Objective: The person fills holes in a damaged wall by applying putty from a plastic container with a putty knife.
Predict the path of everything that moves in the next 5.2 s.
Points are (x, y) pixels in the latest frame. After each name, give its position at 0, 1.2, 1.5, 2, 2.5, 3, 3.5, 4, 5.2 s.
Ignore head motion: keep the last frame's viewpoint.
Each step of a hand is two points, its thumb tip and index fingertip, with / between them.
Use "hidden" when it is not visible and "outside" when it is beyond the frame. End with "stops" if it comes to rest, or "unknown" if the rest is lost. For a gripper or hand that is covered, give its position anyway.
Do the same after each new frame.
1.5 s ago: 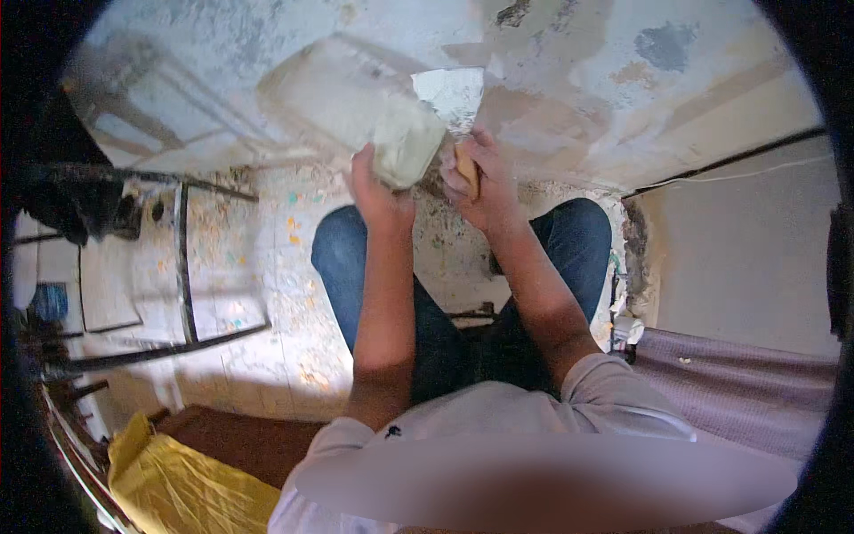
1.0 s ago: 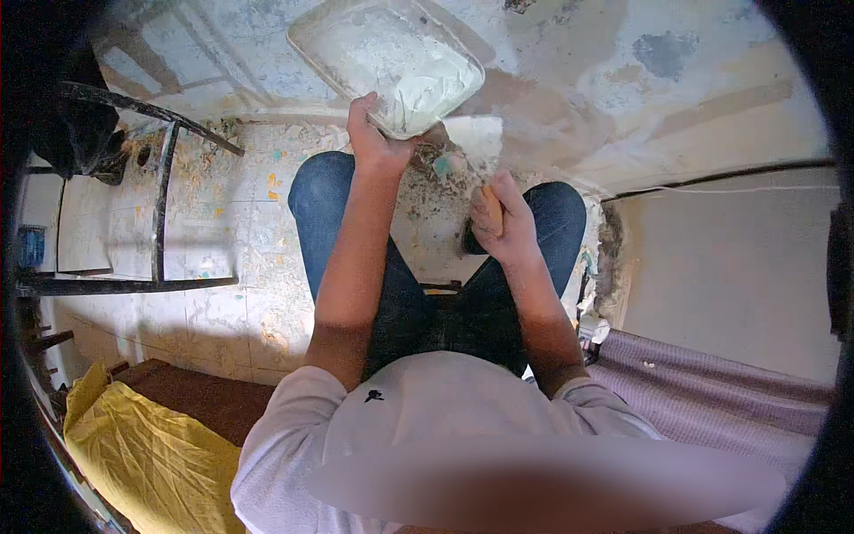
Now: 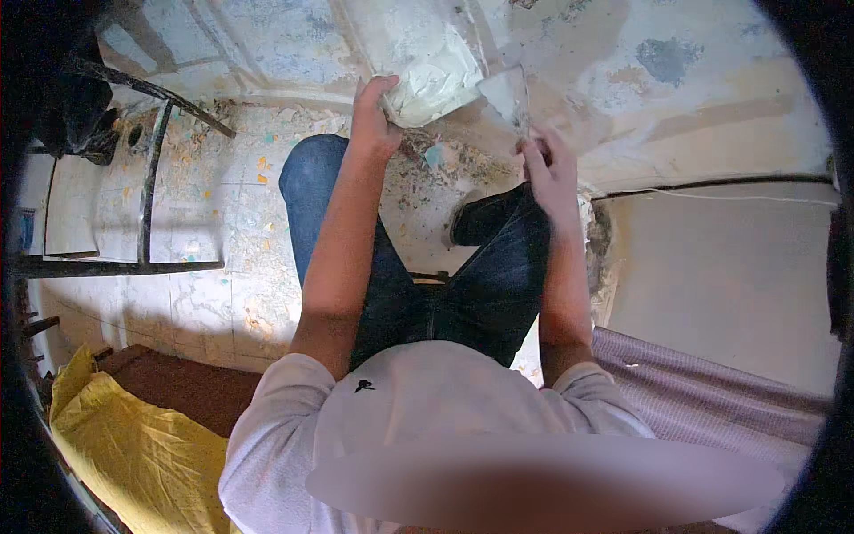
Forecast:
translucent plastic putty container: (411, 53) (409, 56) (366, 45) (317, 55) (319, 53) (371, 34) (432, 55) (451, 69) (423, 56)
wooden-handled putty knife: (519, 123) (487, 134) (509, 84) (494, 16) (458, 27) (494, 77) (499, 116) (479, 135) (504, 118)
left hand: (388, 75)/(397, 63) (412, 79)/(400, 66) (369, 74)/(349, 68) (318, 74)/(318, 72) (325, 74)/(320, 75) (361, 68)/(368, 58) (403, 77)/(406, 59) (422, 83)/(421, 70) (412, 77)/(398, 63)
right hand: (525, 145)/(526, 127) (502, 138)/(481, 128) (512, 95)/(503, 83) (468, 20)/(490, 20) (435, 38)/(458, 33) (495, 103)/(496, 83) (516, 131)/(515, 119) (494, 141)/(490, 137) (506, 128)/(498, 123)

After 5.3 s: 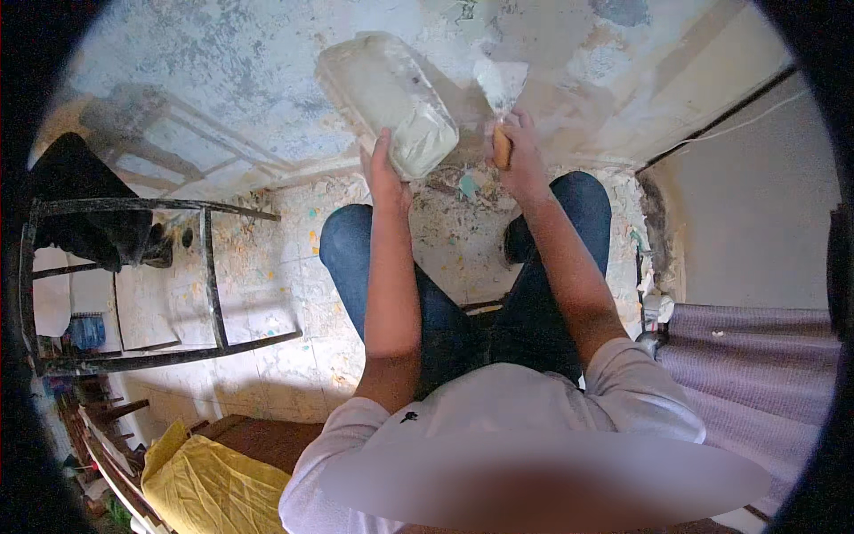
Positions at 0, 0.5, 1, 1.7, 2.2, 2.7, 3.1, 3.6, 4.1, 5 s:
translucent plastic putty container: (387, 104) (315, 125) (318, 127) (381, 100) (335, 109) (345, 106) (283, 156) (282, 157) (293, 138) (315, 126)
wooden-handled putty knife: (502, 111) (459, 50) (425, 58) (449, 143) (493, 107) (499, 46) (462, 36) (449, 27) (424, 92) (477, 39)
left hand: (389, 132)/(375, 121) (332, 153)/(321, 152) (336, 160)/(325, 154) (378, 135)/(370, 126) (337, 142)/(347, 129) (335, 146)/(347, 132) (300, 171)/(303, 163) (298, 174)/(298, 169) (308, 164)/(311, 154) (319, 157)/(328, 139)
right hand: (500, 125)/(497, 114) (444, 67)/(459, 49) (410, 75)/(423, 61) (469, 161)/(462, 140) (500, 142)/(495, 123) (477, 65)/(500, 46) (441, 42)/(478, 31) (417, 34)/(460, 24) (420, 105)/(438, 78) (471, 69)/(478, 34)

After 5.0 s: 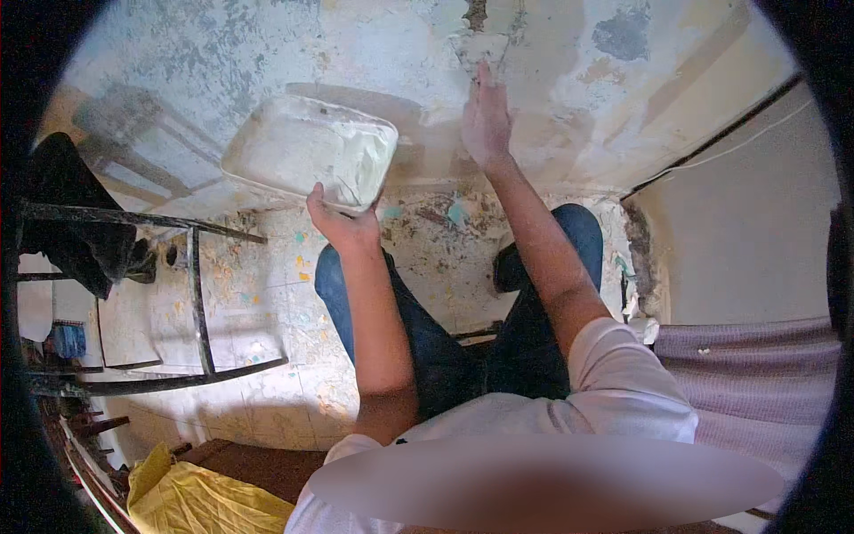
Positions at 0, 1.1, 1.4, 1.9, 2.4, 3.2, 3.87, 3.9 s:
translucent plastic putty container: (312, 152) (327, 145) (359, 133) (311, 149) (269, 191) (347, 133) (348, 127) (353, 125)
wooden-handled putty knife: (479, 71) (453, 121) (428, 191) (500, 129) (444, 54) (414, 174) (487, 166) (490, 164)
left hand: (316, 186)/(324, 167) (338, 179)/(345, 168) (353, 175)/(363, 160) (316, 189)/(324, 166) (289, 211)/(293, 191) (341, 178)/(349, 162) (345, 177)/(354, 155) (347, 176)/(357, 156)
right hand: (471, 101)/(481, 65) (464, 142)/(465, 114) (448, 209)/(435, 186) (486, 139)/(494, 118) (411, 61)/(450, 49) (432, 190)/(415, 169) (494, 185)/(487, 172) (497, 183)/(490, 171)

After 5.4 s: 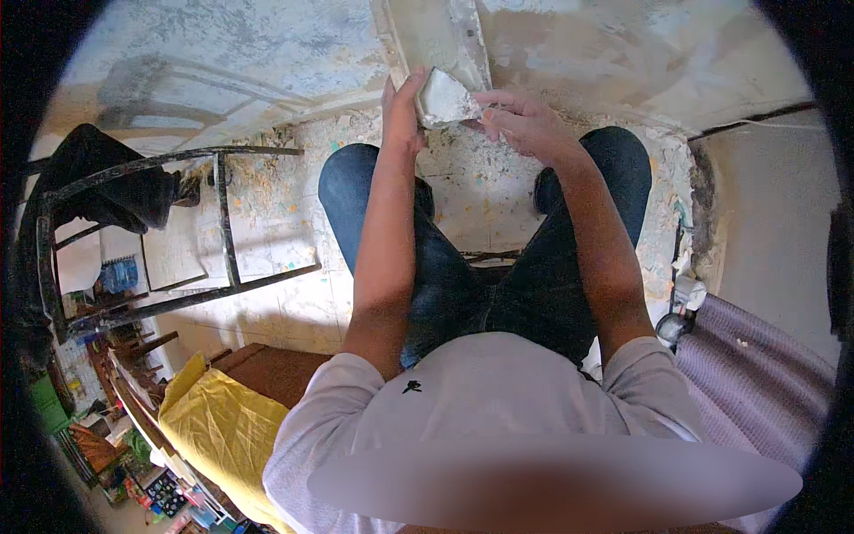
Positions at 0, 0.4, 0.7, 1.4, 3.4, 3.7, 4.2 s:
translucent plastic putty container: (435, 51) (419, 43) (415, 43) (417, 42) (347, 43) (348, 48) (351, 50)
wooden-handled putty knife: (472, 111) (511, 75) (543, 11) outside (556, 60) outside outside
left hand: (419, 69)/(413, 61) (393, 67)/(409, 59) (387, 70)/(401, 61) (396, 73)/(402, 64) (337, 81)/(355, 60) (340, 83)/(357, 63) (347, 85)/(357, 68)
right hand: (488, 116)/(476, 104) (537, 84)/(518, 78) (553, 41)/(543, 25) outside (562, 76)/(557, 58) outside outside

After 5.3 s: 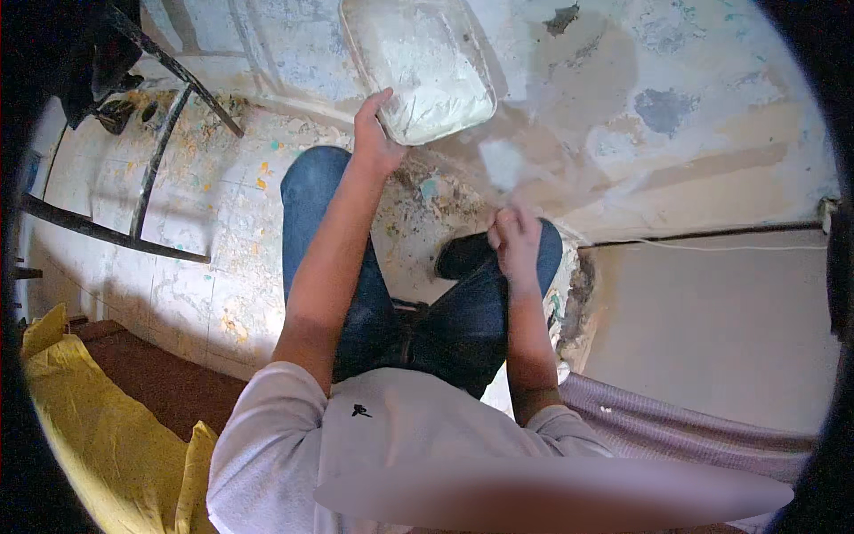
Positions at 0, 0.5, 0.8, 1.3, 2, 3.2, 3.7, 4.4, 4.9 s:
translucent plastic putty container: (419, 61) (434, 81) (445, 92) (428, 89) (419, 79) (415, 81) (421, 79) (424, 68) (432, 69)
wooden-handled putty knife: (508, 192) (529, 177) (500, 150) (470, 157) (541, 95) (553, 68) (563, 107) (464, 183) (481, 169)
left hand: (383, 90)/(404, 81) (396, 94)/(410, 83) (420, 102)/(420, 84) (427, 101)/(416, 89) (409, 100)/(396, 89) (404, 105)/(390, 94) (406, 104)/(397, 93) (389, 91)/(411, 79) (387, 86)/(412, 77)
right hand: (503, 208)/(503, 190) (530, 194)/(533, 180) (512, 162)/(508, 140) (488, 157)/(474, 140) (544, 116)/(545, 95) (566, 94)/(557, 75) (570, 129)/(564, 106) (479, 197)/(470, 186) (491, 199)/(489, 171)

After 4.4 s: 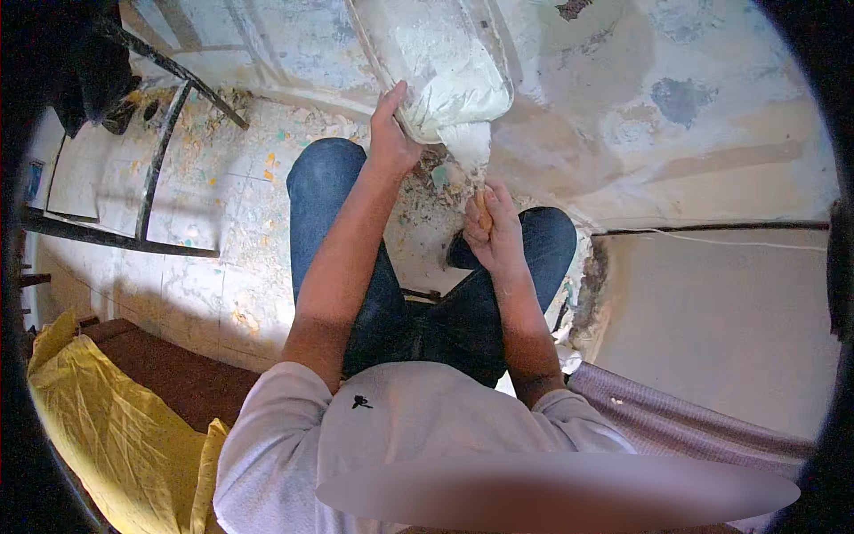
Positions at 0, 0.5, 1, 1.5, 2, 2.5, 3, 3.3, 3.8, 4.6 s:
translucent plastic putty container: (432, 59) (441, 60) (445, 58) (448, 58) (465, 66) (460, 86) (458, 103) (461, 105) (460, 108) (455, 102)
wooden-handled putty knife: (476, 178) (494, 164) (572, 140) (538, 104) (552, 107) (578, 96) (544, 126) (553, 130) stops
left hand: (397, 83)/(420, 69) (394, 78)/(421, 68) (390, 89)/(416, 72) (418, 115)/(425, 79) (434, 116)/(449, 94) (433, 138)/(448, 125) (437, 149)/(453, 129) (440, 155)/(459, 136) (439, 160)/(454, 142) (435, 154)/(450, 131)
right hand: (492, 192)/(483, 180) (504, 194)/(502, 165) (573, 164)/(576, 151) (543, 142)/(543, 115) (581, 117)/(584, 110) (646, 103)/(624, 97) (586, 115)/(581, 129) (594, 122)/(579, 129) (596, 118)/(585, 128) (591, 119)/(571, 123)

